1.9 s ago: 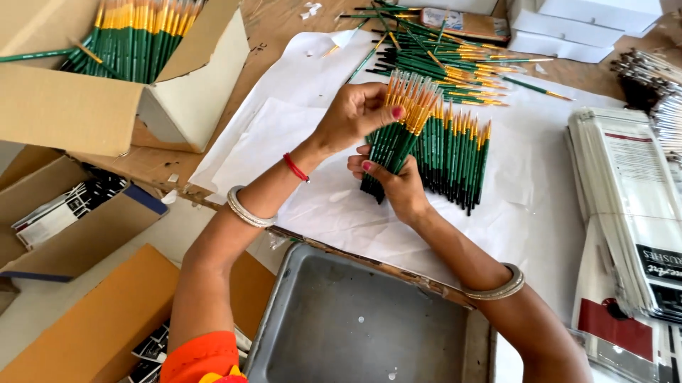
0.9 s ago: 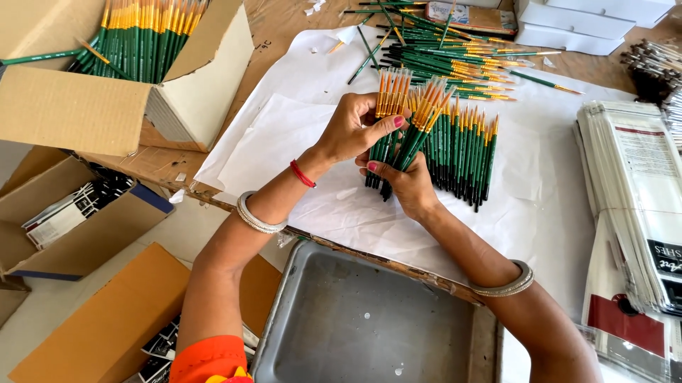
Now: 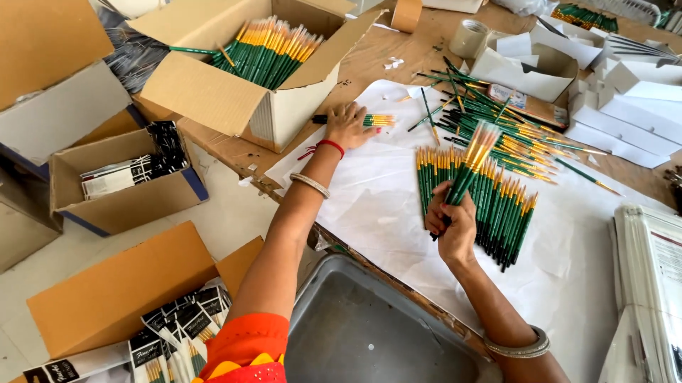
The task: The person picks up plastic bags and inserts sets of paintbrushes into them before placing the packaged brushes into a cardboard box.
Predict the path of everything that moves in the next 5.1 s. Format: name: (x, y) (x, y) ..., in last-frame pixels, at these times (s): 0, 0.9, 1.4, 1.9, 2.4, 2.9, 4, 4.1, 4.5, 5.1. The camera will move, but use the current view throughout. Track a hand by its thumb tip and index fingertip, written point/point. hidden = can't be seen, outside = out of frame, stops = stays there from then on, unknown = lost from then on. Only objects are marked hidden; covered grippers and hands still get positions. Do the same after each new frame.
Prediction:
bunch of green paintbrushes: (467, 173) (437, 175) (435, 176) (433, 179) (434, 181) (434, 181) (440, 180) (441, 181) stops
left hand: (378, 131)/(367, 106) (453, 168)/(461, 165) (454, 166)/(461, 168) (454, 166)/(457, 165) (454, 168)/(459, 167) (454, 165)/(460, 166) (448, 175)/(450, 172) (448, 176)/(450, 173) (446, 178)/(449, 174) (448, 183)/(452, 177)
right hand: (439, 210)/(438, 196) (413, 205)/(408, 194) (409, 209)/(405, 198) (407, 212)/(401, 197) (405, 214)/(400, 201) stops

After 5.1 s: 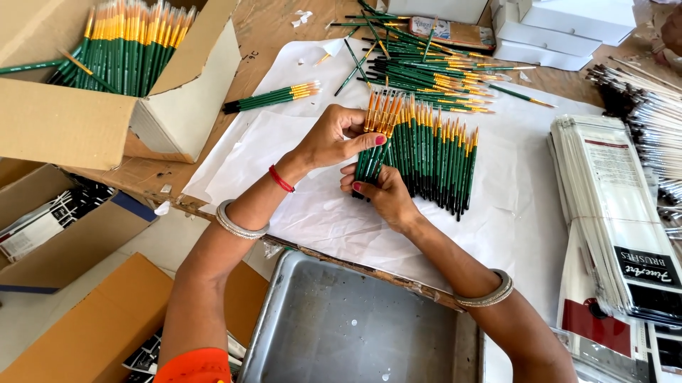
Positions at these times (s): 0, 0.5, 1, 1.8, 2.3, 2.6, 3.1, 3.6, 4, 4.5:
bunch of green paintbrushes: (375, 145) (375, 143) (253, 54) hidden hidden hidden hidden hidden hidden hidden
bunch of green paintbrushes: hidden hidden hidden hidden (465, 159) (471, 156) (502, 101) (404, 134) stops
left hand: (381, 140)/(384, 132) (381, 138)/(385, 129) (236, 37)/(249, 29) (455, 48)/(469, 31) (403, 100)/(407, 95) (404, 105)/(407, 101) (411, 78)/(414, 80) (380, 106)/(418, 105) (405, 117)/(414, 108) (405, 117)/(412, 103)
right hand: (352, 185)/(344, 173) (354, 186)/(346, 175) (356, 194)/(343, 188) (507, 132)/(507, 142) (469, 139)/(485, 151) (458, 145)/(484, 146) (477, 116)/(485, 109) (364, 173)/(358, 166) (367, 174)/(362, 159) (366, 173)/(360, 157)

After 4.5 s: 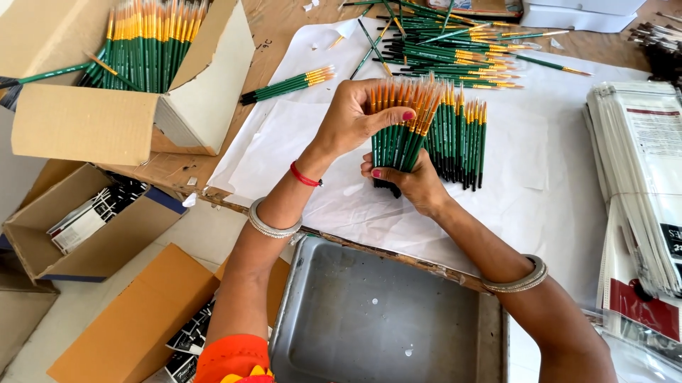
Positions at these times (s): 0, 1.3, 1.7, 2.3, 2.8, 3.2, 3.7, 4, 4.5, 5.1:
bunch of green paintbrushes: (410, 136) (412, 134) (412, 134) (413, 135) (414, 134) (415, 130) (347, 165) (355, 161) (396, 134) (401, 132)
left hand: (409, 116)/(416, 100) (404, 108)/(399, 109) (404, 111)/(400, 108) (397, 109)/(399, 104) (401, 113)/(400, 106) (392, 120)/(395, 110) (320, 41)/(325, 40) (409, 16)/(426, 1) (394, 118)/(395, 110) (383, 112)/(393, 104)
right hand: (373, 173)/(367, 158) (373, 168)/(367, 150) (372, 169)/(367, 149) (373, 166)/(370, 147) (373, 165)/(370, 147) (376, 161)/(374, 144) (355, 185)/(343, 178) (344, 188)/(335, 186) (364, 167)/(357, 155) (364, 167)/(359, 152)

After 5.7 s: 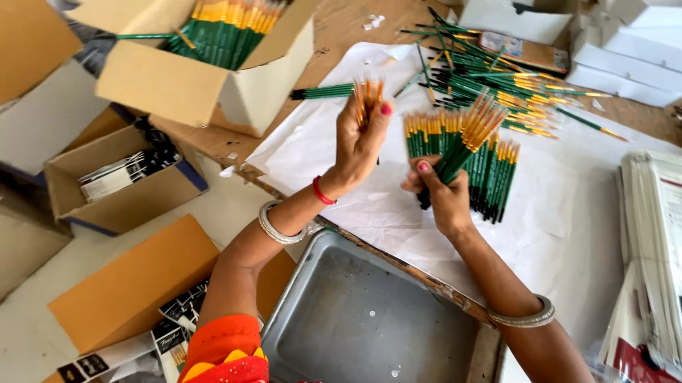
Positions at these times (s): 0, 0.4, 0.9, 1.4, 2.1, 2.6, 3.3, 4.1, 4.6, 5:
bunch of green paintbrushes: (460, 152) (457, 135) (519, 247) (503, 236) (491, 231) (485, 222) (427, 209) (328, 160) (326, 164) (322, 158)
small set of green paintbrushes: (369, 112) (298, 132) (299, 133) (287, 133) stops
handful of green paintbrushes: hidden hidden hidden hidden hidden hidden (514, 234) (578, 185) (521, 179) (587, 163)
left hand: (395, 112)/(397, 108) (336, 146)/(320, 121) (334, 134)/(321, 100) (514, 244)/(523, 213) (503, 222)/(515, 209) (504, 225)/(509, 215) (439, 210)/(427, 213) (359, 170)/(347, 148) (354, 170)/(345, 150) (350, 165)/(342, 146)
right hand: (417, 167)/(410, 163) (449, 155)/(432, 159) (474, 247)/(468, 243) (449, 251)/(446, 237) (447, 249)/(445, 234) (444, 250)/(439, 242) (446, 256)/(441, 232) (555, 176)/(559, 182) (512, 168)/(529, 169) (574, 161)/(563, 166)

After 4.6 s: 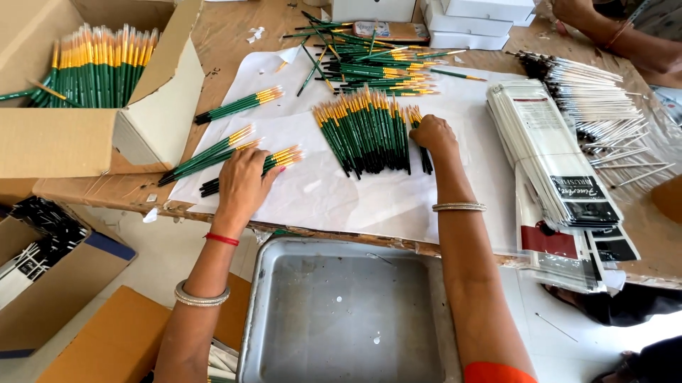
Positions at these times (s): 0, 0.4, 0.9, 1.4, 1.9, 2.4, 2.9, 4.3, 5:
handful of green paintbrushes: (421, 138) (454, 105) (407, 165) (407, 163) (405, 166) (405, 166) (409, 170) (405, 171) (419, 169)
left hand: (281, 169)/(267, 154) (277, 165)/(264, 152) (277, 158)/(271, 140) (426, 165)/(425, 148) (428, 156)/(432, 148) (426, 157)/(431, 150) (437, 164)/(433, 157) (408, 162)/(405, 158) (334, 70)/(342, 63)
right hand: (411, 131)/(424, 129) (445, 106)/(440, 113) (392, 204)/(383, 202) (388, 205)/(384, 196) (388, 209)/(380, 198) (386, 209)/(377, 199) (386, 205)/(377, 202) (385, 207)/(378, 200) (393, 205)/(388, 199)

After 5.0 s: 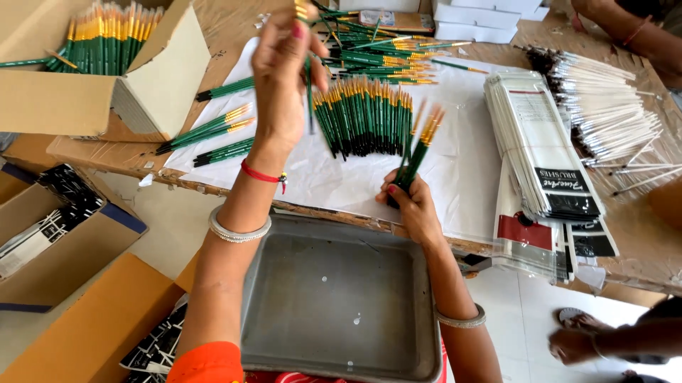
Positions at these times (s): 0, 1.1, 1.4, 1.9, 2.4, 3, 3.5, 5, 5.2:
handful of green paintbrushes: (413, 157) (408, 154) (407, 154) (471, 105) (438, 104) (391, 150) (385, 151) (356, 146) (343, 149)
left hand: (319, 50)/(329, 43) (426, 148)/(432, 139) (420, 146)/(431, 140) (351, 172)/(360, 169) (350, 164)/(356, 168) (348, 161)/(355, 163) (402, 152)/(402, 141) (382, 148)/(373, 168) (350, 151)/(343, 168)
right hand: (386, 192)/(381, 186) (382, 188)/(378, 180) (380, 185)/(377, 182) (449, 134)/(449, 140) (434, 119)/(440, 127) (373, 188)/(366, 181) (368, 190)/(362, 183) (366, 197)/(368, 179) (371, 184)/(370, 165)

